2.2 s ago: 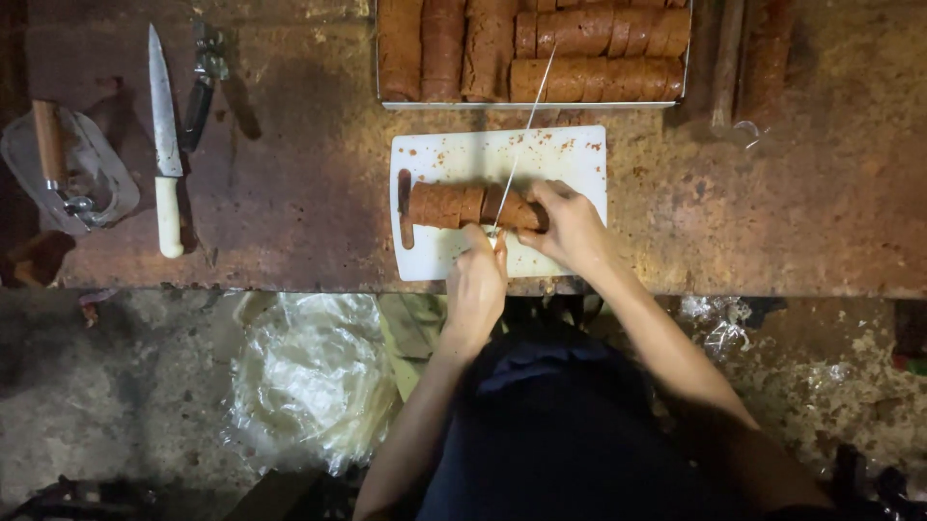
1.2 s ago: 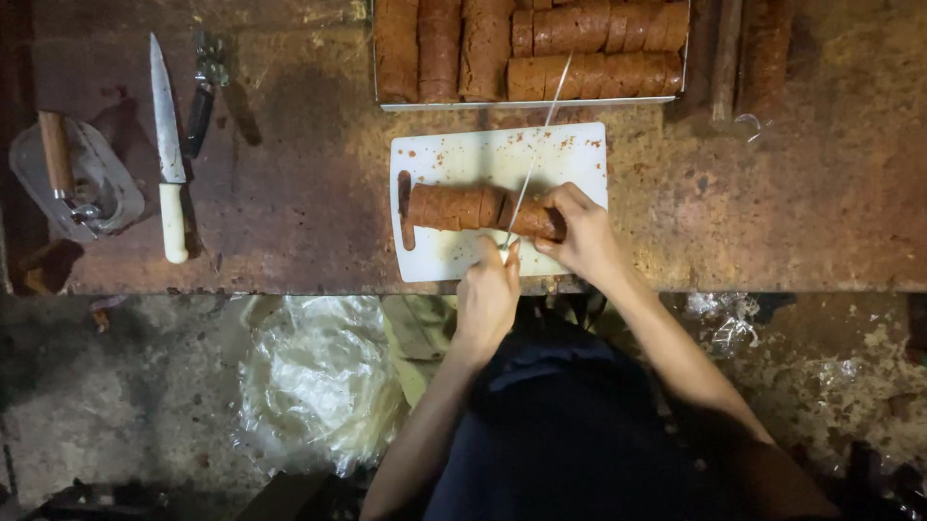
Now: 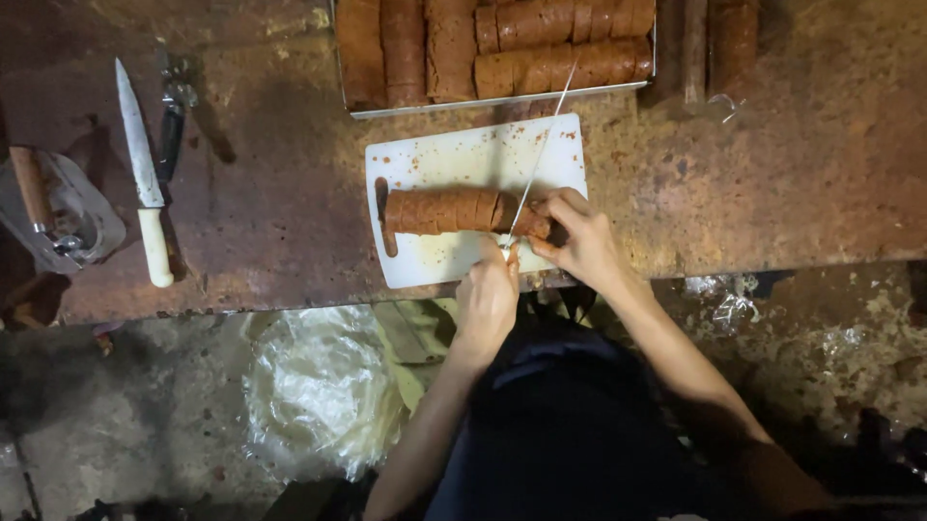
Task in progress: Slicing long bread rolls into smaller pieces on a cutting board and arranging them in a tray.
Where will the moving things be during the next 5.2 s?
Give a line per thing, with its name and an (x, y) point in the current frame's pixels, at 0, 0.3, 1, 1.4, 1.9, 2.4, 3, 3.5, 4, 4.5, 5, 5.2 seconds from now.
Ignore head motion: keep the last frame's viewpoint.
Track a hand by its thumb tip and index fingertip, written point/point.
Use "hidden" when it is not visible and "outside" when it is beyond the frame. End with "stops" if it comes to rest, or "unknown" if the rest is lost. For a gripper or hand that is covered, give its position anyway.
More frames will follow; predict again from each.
white-handled knife with a broad blade: (524, 197) (483, 301) (537, 208) (495, 298) (485, 244) (330, 210) stops
long brown bread roll: (466, 211) (468, 210) (468, 209) (469, 211) (473, 210) (459, 207) outside outside outside stops
long brown bread roll: (734, 43) (734, 43) (734, 43) (734, 43) (734, 43) (734, 43) (734, 43) (734, 43) outside outside (572, 199) (528, 224)
clear plastic wrapper: (733, 52) (733, 52) (733, 52) (733, 52) (733, 52) (733, 52) (733, 52) (733, 52) outside (776, 2) (564, 217) (521, 245)
left hand: (515, 261)/(498, 257) (479, 361)/(453, 349) (532, 264)/(508, 265) (493, 345)/(471, 358) (492, 291)/(460, 276) (361, 231)/(314, 235) outside outside (340, 131)/(365, 126) (368, 222)/(400, 235) (576, 251)/(518, 194) (486, 230)/(487, 231)
right hand: (526, 241)/(537, 219) (527, 236)/(537, 218) (542, 246)/(549, 215) (537, 246)/(552, 217) (556, 241)/(567, 194) (520, 236)/(509, 188) outside outside outside outside (558, 175)/(587, 160) (522, 176)/(531, 178)

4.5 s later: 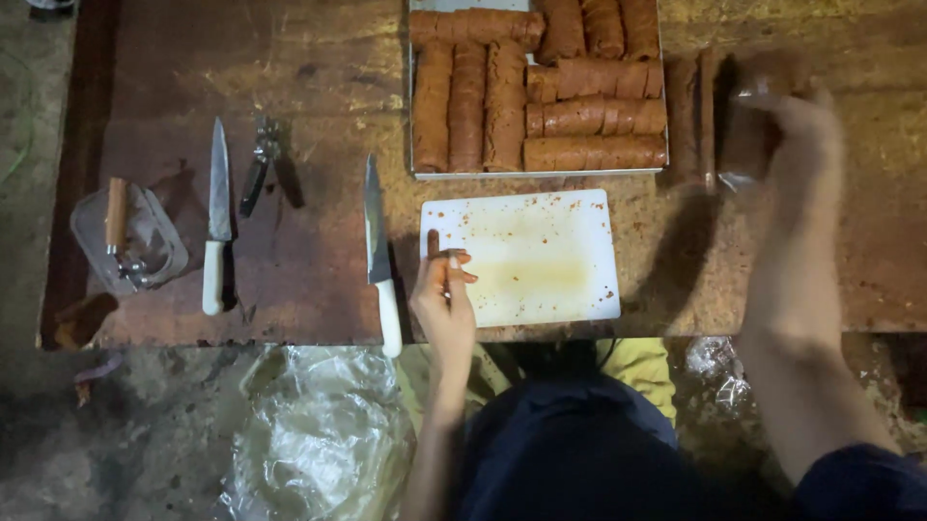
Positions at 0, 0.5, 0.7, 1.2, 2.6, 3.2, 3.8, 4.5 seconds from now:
white-handled knife with a broad blade: (380, 258) (380, 258) (380, 258) (380, 258) (380, 255) (464, 264) (470, 273) (465, 290)
long brown bread roll: (756, 123) (595, 270) (555, 290) (547, 248) (523, 264) stops
clear plastic wrapper: (753, 132) (594, 281) (555, 304) (502, 293) (315, 446) (315, 446) (315, 446) hidden
left hand: (449, 262)/(471, 277) (620, 300)/(564, 254) (531, 284)/(529, 287) (475, 292)/(476, 269) (401, 305)/(366, 294) (470, 307)/(455, 316) (479, 306)/(460, 313) (474, 323)/(458, 332)
right hand: (745, 101)/(782, 72) (597, 242)/(614, 235) (571, 238)/(567, 246) (573, 242)/(550, 220) (494, 292)/(475, 245) (486, 296)/(485, 250) (484, 289)/(490, 250) (512, 295)/(510, 252)

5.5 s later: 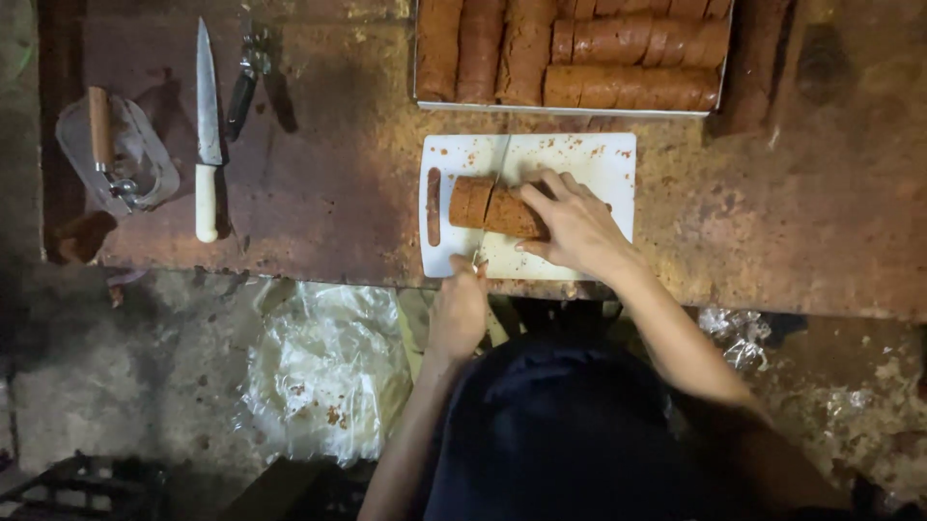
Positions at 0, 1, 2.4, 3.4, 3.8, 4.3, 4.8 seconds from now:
white-handled knife with a broad blade: (482, 234) (501, 243) (529, 222) (545, 226) (571, 198) (549, 239) (601, 211)
left hand: (483, 271)/(469, 273) (493, 288)/(471, 290) (517, 279)/(495, 284) (532, 271)/(508, 267) (551, 253)/(530, 256) (522, 289)/(501, 295) (570, 262)/(546, 268)
right hand: (524, 255)/(525, 207) (528, 255)/(534, 207) (558, 252)/(566, 214) (569, 256)/(575, 215) (562, 249)/(573, 219) (561, 248)/(574, 217) (576, 258)/(592, 221)

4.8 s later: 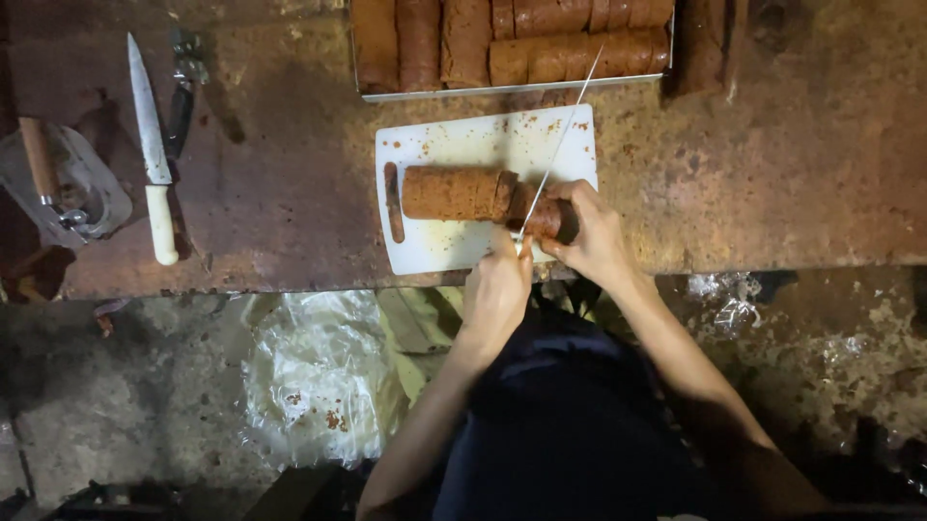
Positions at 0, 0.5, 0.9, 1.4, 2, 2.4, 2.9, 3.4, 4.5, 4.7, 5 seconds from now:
white-handled knife with a broad blade: (540, 191) (509, 260) (535, 211) (525, 253) (494, 229) (334, 190) (348, 175) stops
long brown bread roll: (484, 198) (496, 185) (493, 195) (490, 190) (493, 189) (466, 178) (452, 133) outside outside outside hidden
long brown bread roll: (700, 43) (700, 43) (700, 43) (700, 43) (700, 43) (700, 43) (700, 43) (700, 43) (739, 31) (608, 148) (545, 197)
clear plastic wrapper: (708, 46) (708, 46) (708, 46) (708, 46) (708, 46) (708, 46) (708, 46) (708, 46) (743, 32) (612, 141) (545, 197)
left hand: (532, 245)/(510, 254) (509, 304)/(482, 318) (527, 263)/(497, 253) (521, 305)/(500, 308) (500, 269)/(477, 266) (372, 233)/(329, 236) (453, 192)/(442, 129) outside (485, 148)/(494, 143) (558, 188)/(550, 174) (506, 208)/(513, 193)
right hand: (540, 240)/(549, 200) (541, 228)/(557, 201) (551, 247)/(557, 204) (548, 238)/(562, 205) (571, 236)/(588, 195) (530, 249)/(525, 175) (518, 206)/(517, 147) outside (674, 40)/(709, 24) (582, 134)/(601, 124) (524, 172)/(567, 137)

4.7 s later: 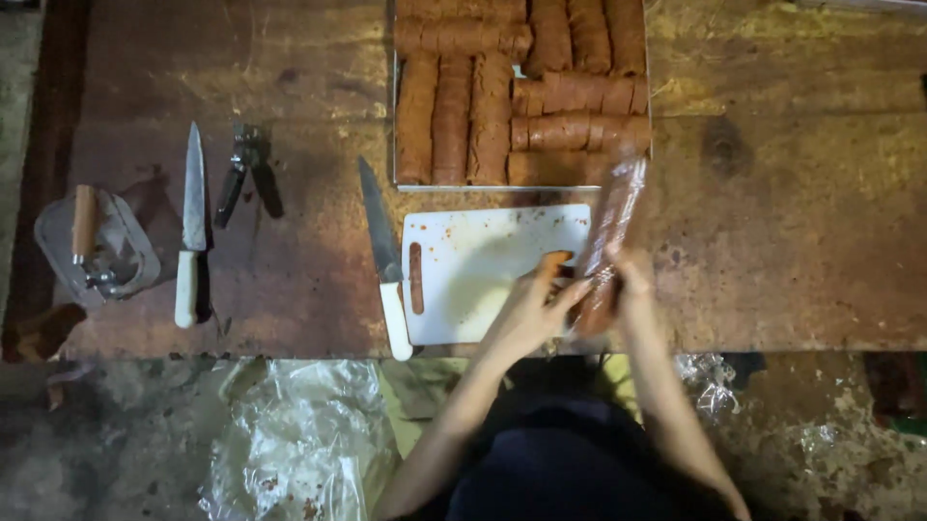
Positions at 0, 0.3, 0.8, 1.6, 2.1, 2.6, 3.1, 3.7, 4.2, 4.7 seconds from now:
white-handled knife with a broad blade: (385, 260) (385, 260) (385, 260) (385, 260) (384, 254) (411, 276) (448, 242) (443, 348) (457, 280) (458, 356)
long brown bread roll: (610, 246) (555, 283) (525, 252) (502, 282) stops
clear plastic wrapper: (613, 240) (555, 283) (368, 284) (296, 451) (296, 451) (296, 451) hidden hidden hidden hidden
left hand: (578, 278)/(567, 265) (527, 292)/(533, 279) (318, 363)/(305, 359) (301, 487)/(311, 498) (410, 304)/(377, 299) (446, 335)/(423, 326) (461, 298)/(442, 305) (450, 401)/(430, 407) (468, 324)/(450, 333) (462, 415)/(434, 400)
right hand: (592, 235)/(603, 227) (543, 262)/(573, 235) (537, 247)/(519, 208) (495, 311)/(474, 261) (474, 306)/(460, 260) (472, 306)/(469, 267) (475, 303)/(479, 270) (472, 296)/(479, 267) (492, 308)/(490, 266) (487, 307)/(492, 269)

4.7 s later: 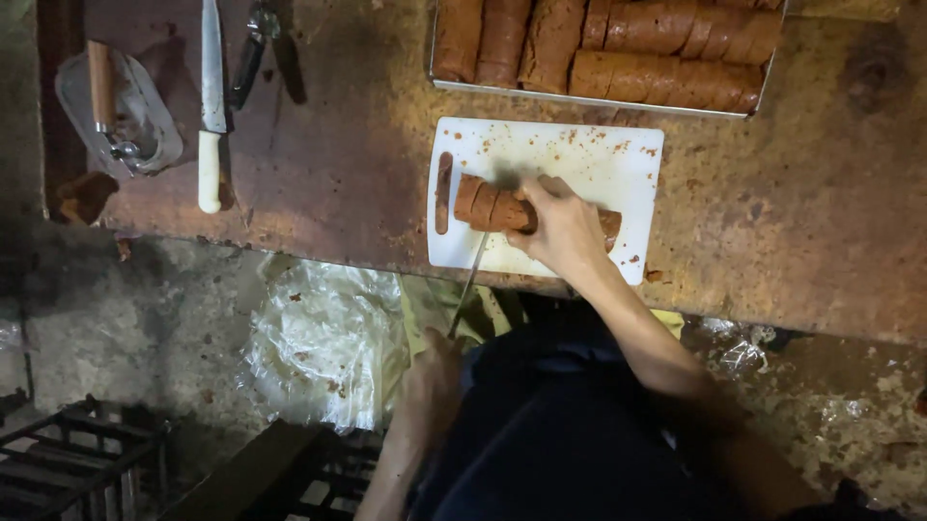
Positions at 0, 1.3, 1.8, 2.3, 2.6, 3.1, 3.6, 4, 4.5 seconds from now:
white-handled knife with a broad blade: (466, 292) (521, 230) (556, 201) (534, 251) (554, 226) (536, 285) (572, 236) (595, 228) (593, 234)
left hand: (464, 349)/(439, 328) (509, 271)/(479, 264) (535, 256)/(515, 256) (514, 296)/(484, 291) (531, 272)/(504, 265) (503, 342)/(492, 322) (544, 276)/(519, 273) (563, 272)/(538, 269) (549, 283)/(524, 279)
right hand: (507, 243)/(520, 201) (536, 253)/(552, 210) (546, 253)/(568, 213) (552, 257)/(568, 215) (569, 261)/(587, 224) (569, 258)/(588, 226) (577, 270)/(597, 229) (579, 261)/(603, 235) (583, 267)/(609, 234)

